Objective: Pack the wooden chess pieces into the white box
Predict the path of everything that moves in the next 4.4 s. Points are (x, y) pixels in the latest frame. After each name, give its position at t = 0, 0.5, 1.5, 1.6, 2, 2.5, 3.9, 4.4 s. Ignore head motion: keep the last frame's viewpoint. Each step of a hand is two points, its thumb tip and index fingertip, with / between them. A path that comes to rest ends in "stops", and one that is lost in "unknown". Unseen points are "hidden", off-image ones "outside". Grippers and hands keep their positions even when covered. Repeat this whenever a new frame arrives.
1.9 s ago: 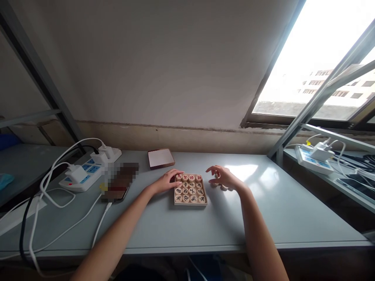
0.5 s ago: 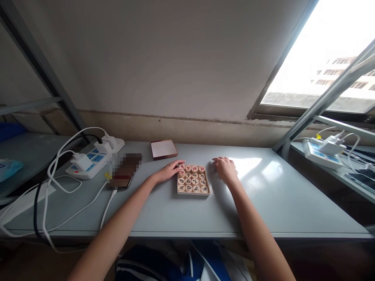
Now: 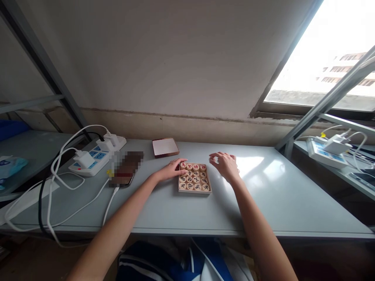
round wooden chess piece: (212, 160) (188, 170) stops
round wooden chess piece: hidden (221, 161) (220, 159) (220, 158) (208, 162) (196, 171) stops
left hand: (187, 171)/(188, 160) (187, 169)/(188, 161) (185, 167)/(188, 161) (185, 165)/(188, 161) (185, 166)/(188, 161) (185, 165)/(187, 160) (184, 162)/(186, 158) (184, 162)/(186, 158)
right hand: (211, 160)/(209, 158) (191, 174)/(186, 169) (206, 161)/(205, 157) (216, 160)/(215, 156) (209, 163)/(206, 160) (197, 175)/(194, 170) (226, 169)/(226, 167) (223, 168)/(228, 167)

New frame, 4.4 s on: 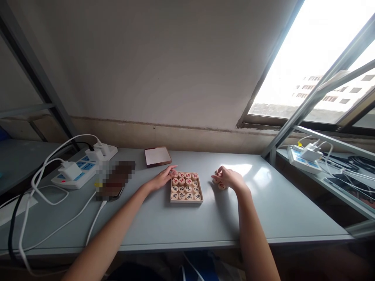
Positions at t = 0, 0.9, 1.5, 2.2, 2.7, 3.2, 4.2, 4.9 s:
round wooden chess piece: (218, 174) (214, 170) (196, 181) stops
round wooden chess piece: hidden hidden hidden hidden (214, 173) (175, 184) (174, 187) (174, 187)
round wooden chess piece: hidden hidden hidden hidden hidden (213, 183) (210, 177) (181, 185)
left hand: (176, 171)/(178, 167) (177, 172)/(178, 168) (176, 173)/(178, 168) (177, 173)/(179, 168) (177, 173)/(179, 169) (177, 175)/(179, 169) (177, 185)/(178, 168) (177, 185)/(179, 169)
right hand: (214, 176)/(219, 175) (212, 171)/(214, 172) (197, 186)/(196, 181) (196, 183)/(196, 179) (213, 171)/(213, 171) (178, 189)/(175, 183) (208, 174)/(209, 175) (184, 190)/(180, 184)

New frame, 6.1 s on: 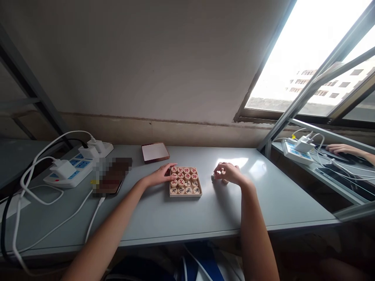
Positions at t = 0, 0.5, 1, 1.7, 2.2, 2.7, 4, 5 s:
round wooden chess piece: (218, 173) (188, 180) stops
round wooden chess piece: (224, 179) (224, 179) (224, 179) hidden hidden (215, 177) (195, 182) (195, 182)
round wooden chess piece: (222, 173) (222, 173) (222, 173) (222, 173) hidden hidden hidden (177, 183)
right hand: (214, 175)/(214, 174) (189, 186)/(187, 181) (191, 184)/(193, 183) (194, 179)/(192, 181) (208, 173)/(209, 172) (214, 178)/(214, 175) (209, 170)/(209, 167) (182, 187)/(177, 181)

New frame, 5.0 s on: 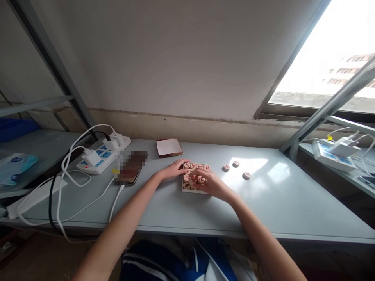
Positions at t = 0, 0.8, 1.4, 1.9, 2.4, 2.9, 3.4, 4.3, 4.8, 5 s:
round wooden chess piece: (226, 168) (226, 168) (225, 170) (198, 181) (195, 184) stops
round wooden chess piece: (236, 164) (236, 164) (236, 164) (236, 164) (236, 164) (236, 164) (236, 164) (212, 169) (203, 184) (203, 184)
right hand: (196, 183)/(191, 177) (191, 186)/(190, 189) (226, 168)/(228, 169) (199, 186)/(198, 180) (197, 188)/(195, 182) (200, 182)/(204, 187) (202, 177)/(205, 184) (213, 172)/(210, 167) (206, 188)/(200, 182) (205, 188)/(202, 183)

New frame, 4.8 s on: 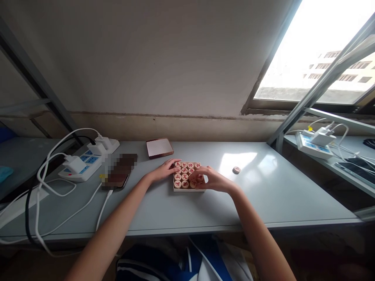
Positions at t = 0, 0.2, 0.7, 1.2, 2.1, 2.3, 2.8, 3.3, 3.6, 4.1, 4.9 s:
white chess box: (189, 178) (189, 178) (189, 178) (189, 178) (189, 178) (189, 178) (189, 178) (189, 178) (187, 185) hidden hidden
printed box lid with white inside: (159, 148) (159, 148) (159, 148) (159, 148) (160, 147) (160, 150) (191, 158) (191, 175) (188, 175) (187, 163) (187, 156)
round wooden chess piece: (236, 169) (236, 169) (234, 170) (201, 184) (202, 185) (202, 185) (202, 185) hidden hidden hidden hidden
left hand: (179, 168)/(182, 161) (179, 168)/(182, 161) (180, 168)/(182, 161) (179, 168)/(182, 161) (164, 158)/(166, 153) (163, 160)/(163, 160) (172, 152)/(174, 155) (177, 168)/(174, 158) (177, 171)/(174, 160) (180, 161)/(177, 152) (177, 153)/(175, 151)
right hand: (196, 186)/(190, 180) (195, 186)/(192, 181) (233, 169)/(234, 168) (204, 186)/(202, 180) (205, 187)/(199, 184) (206, 187)/(199, 184) (221, 174)/(216, 159) (203, 180)/(216, 165) (199, 178)/(200, 163) (196, 163)/(198, 153) (195, 153)/(200, 145)

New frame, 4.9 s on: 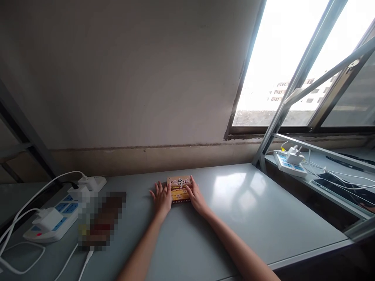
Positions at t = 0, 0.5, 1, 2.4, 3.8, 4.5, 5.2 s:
white chess box: hidden hidden hidden hidden (178, 193) (181, 191) (184, 213)
printed box lid with white inside: (179, 189) (179, 189) (181, 188) (181, 189) (164, 166) (144, 183) (144, 183)
left hand: (168, 187)/(166, 183) (170, 186)/(167, 183) (173, 184)/(165, 171) (172, 184)/(165, 172) (166, 186)/(167, 172) (171, 185)/(170, 178) (173, 185)/(178, 187)
right hand: (187, 185)/(191, 175) (186, 186)/(188, 176) (193, 182)/(191, 176) (195, 184)/(198, 194) (195, 182)/(196, 172) (194, 178)/(194, 174) (194, 188)/(191, 180)

